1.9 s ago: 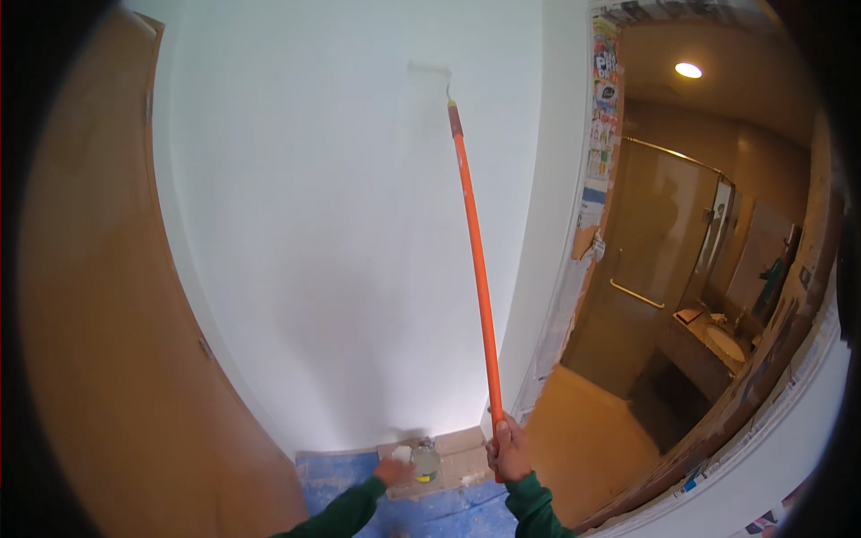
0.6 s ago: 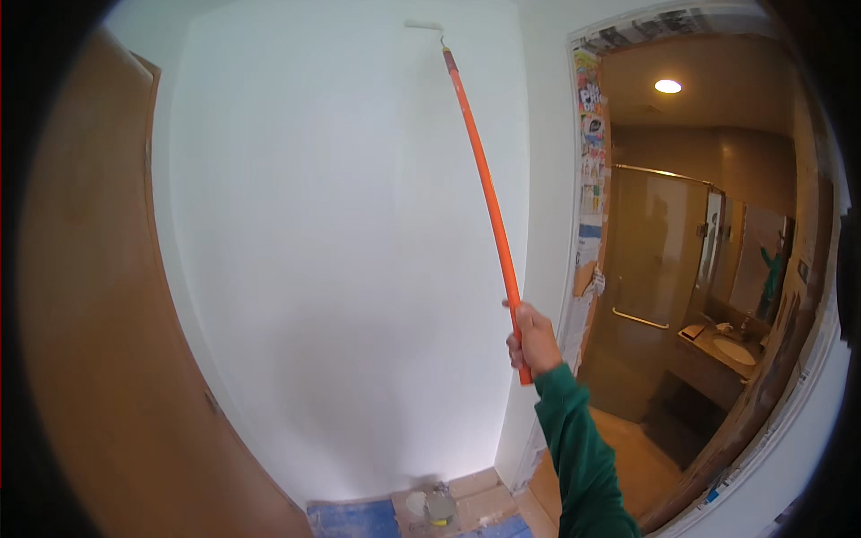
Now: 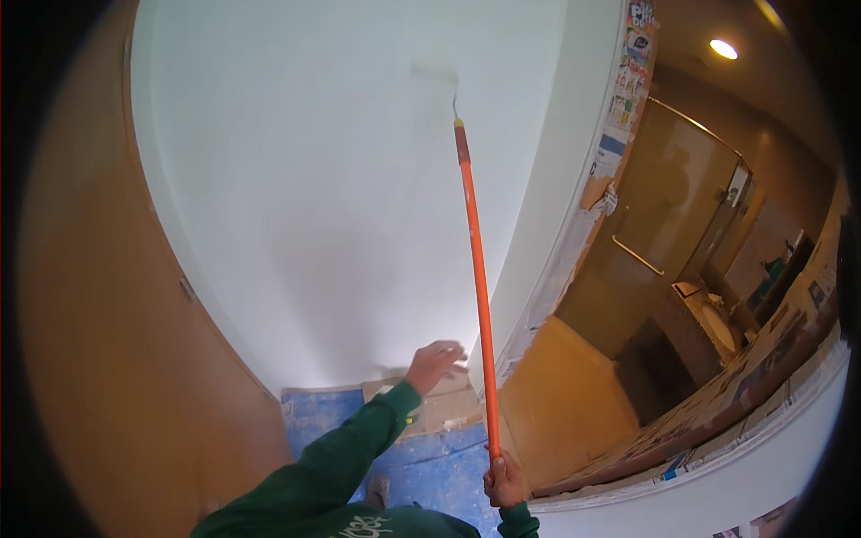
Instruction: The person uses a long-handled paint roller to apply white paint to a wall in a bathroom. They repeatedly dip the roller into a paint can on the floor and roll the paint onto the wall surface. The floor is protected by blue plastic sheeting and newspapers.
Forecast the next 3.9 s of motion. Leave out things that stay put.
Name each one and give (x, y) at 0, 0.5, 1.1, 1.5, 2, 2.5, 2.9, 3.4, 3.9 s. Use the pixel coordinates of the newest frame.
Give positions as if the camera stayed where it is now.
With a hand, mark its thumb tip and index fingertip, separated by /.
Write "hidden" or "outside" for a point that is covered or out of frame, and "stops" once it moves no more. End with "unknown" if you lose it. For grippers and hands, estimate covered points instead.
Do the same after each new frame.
paint roller with long orange pole: (479, 269) (459, 328) (434, 257) (448, 139) (451, 11) (449, 40) (451, 175) (440, 287) (429, 325)
left hand: (458, 348)/(462, 348) (471, 382)/(474, 389) (438, 302)/(445, 307) (358, 410)/(356, 403) (323, 439)/(322, 440) (322, 439)/(321, 443) (352, 368)/(356, 373) (429, 320)/(434, 321) (434, 372)/(435, 376)
right hand: (499, 457)/(488, 450) (490, 509)/(481, 500) (444, 449)/(443, 438) (449, 330)/(447, 315) (454, 114)/(446, 114) (445, 155)/(445, 153) (452, 367)/(456, 353) (452, 475)/(456, 463) (445, 496)/(449, 486)

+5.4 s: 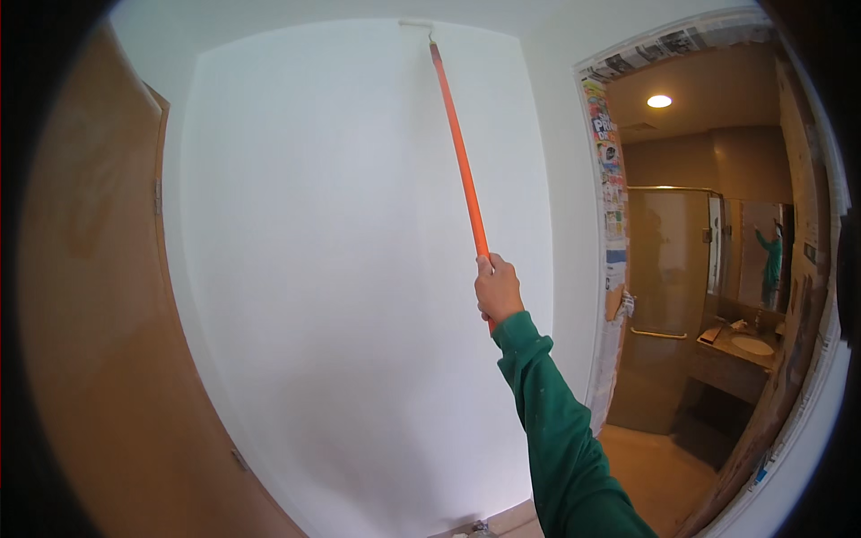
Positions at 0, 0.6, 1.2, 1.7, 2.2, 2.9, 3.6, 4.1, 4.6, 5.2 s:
paint roller with long orange pole: (465, 172) (493, 316) (518, 462) (549, 452) (559, 365) (550, 193) (552, 268) (568, 412) (589, 449) (604, 359)
wooden door with metal lever handle: (114, 377) (114, 377) (114, 377) (114, 377) (114, 377) (114, 377) (114, 377) (158, 491) outside (137, 484)
left hand: outside (442, 471)/(445, 474) (527, 473)/(527, 477) (556, 457)/(556, 462) (503, 531)/(500, 526) outside outside unknown
right hand: (486, 261)/(480, 268) (535, 460)/(533, 449) outside outside (607, 501)/(603, 492) (581, 286)/(571, 293) (589, 376)/(580, 376) (620, 531)/(617, 528) outside (598, 535)/(598, 533)

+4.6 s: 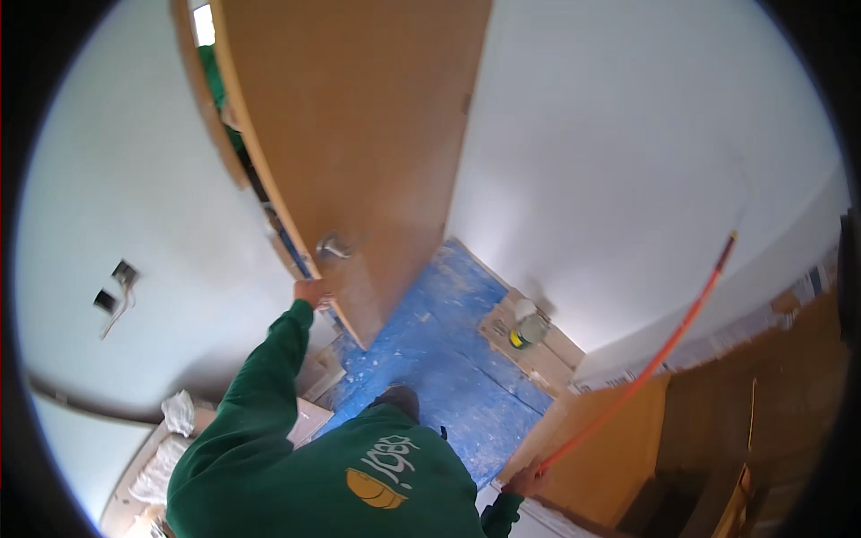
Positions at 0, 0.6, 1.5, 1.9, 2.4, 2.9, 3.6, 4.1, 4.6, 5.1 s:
paint roller with long orange pole: (669, 347) (747, 307) (696, 378) (695, 379) (687, 419) (690, 417) (680, 433) (686, 433) (681, 406) (675, 415)
wooden door with metal lever handle: (363, 121) (367, 61) (538, 74) (569, 80) (584, 92) stops
left hand: (317, 279)/(326, 280) (360, 250)/(365, 256) (498, 314)/(496, 321) (528, 320)/(519, 314) (454, 246)/(464, 245) (124, 122)/outside (171, 117)/(245, 19) (247, 112)/(313, 81) (270, 114)/(327, 100) (268, 118)/(325, 105)
right hand: (539, 458)/(537, 461) (590, 398)/(591, 400) (596, 419)/(599, 419) (583, 432)/(589, 431) (591, 436)/(590, 432) (595, 411)/(586, 413) (570, 413)/(560, 410) (584, 412)/(575, 416) (583, 393)/(562, 396) (575, 393)/(558, 398)

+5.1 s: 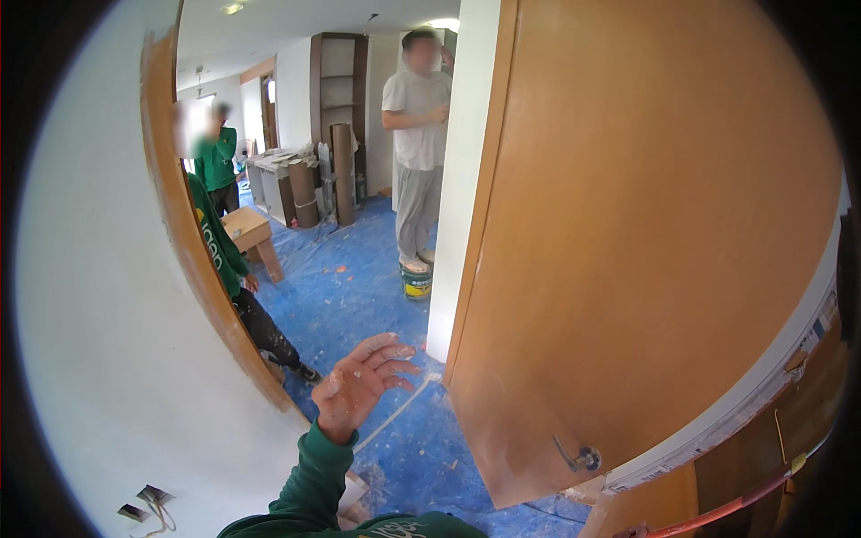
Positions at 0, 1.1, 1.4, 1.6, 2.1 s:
paint roller with long orange pole: (727, 507) (719, 509) (701, 518) (680, 524) (693, 519)
left hand: (336, 374)/(395, 337) (423, 527)/(424, 531) (447, 521)/(452, 520) (457, 530)/(459, 525) (464, 525)/(463, 509)

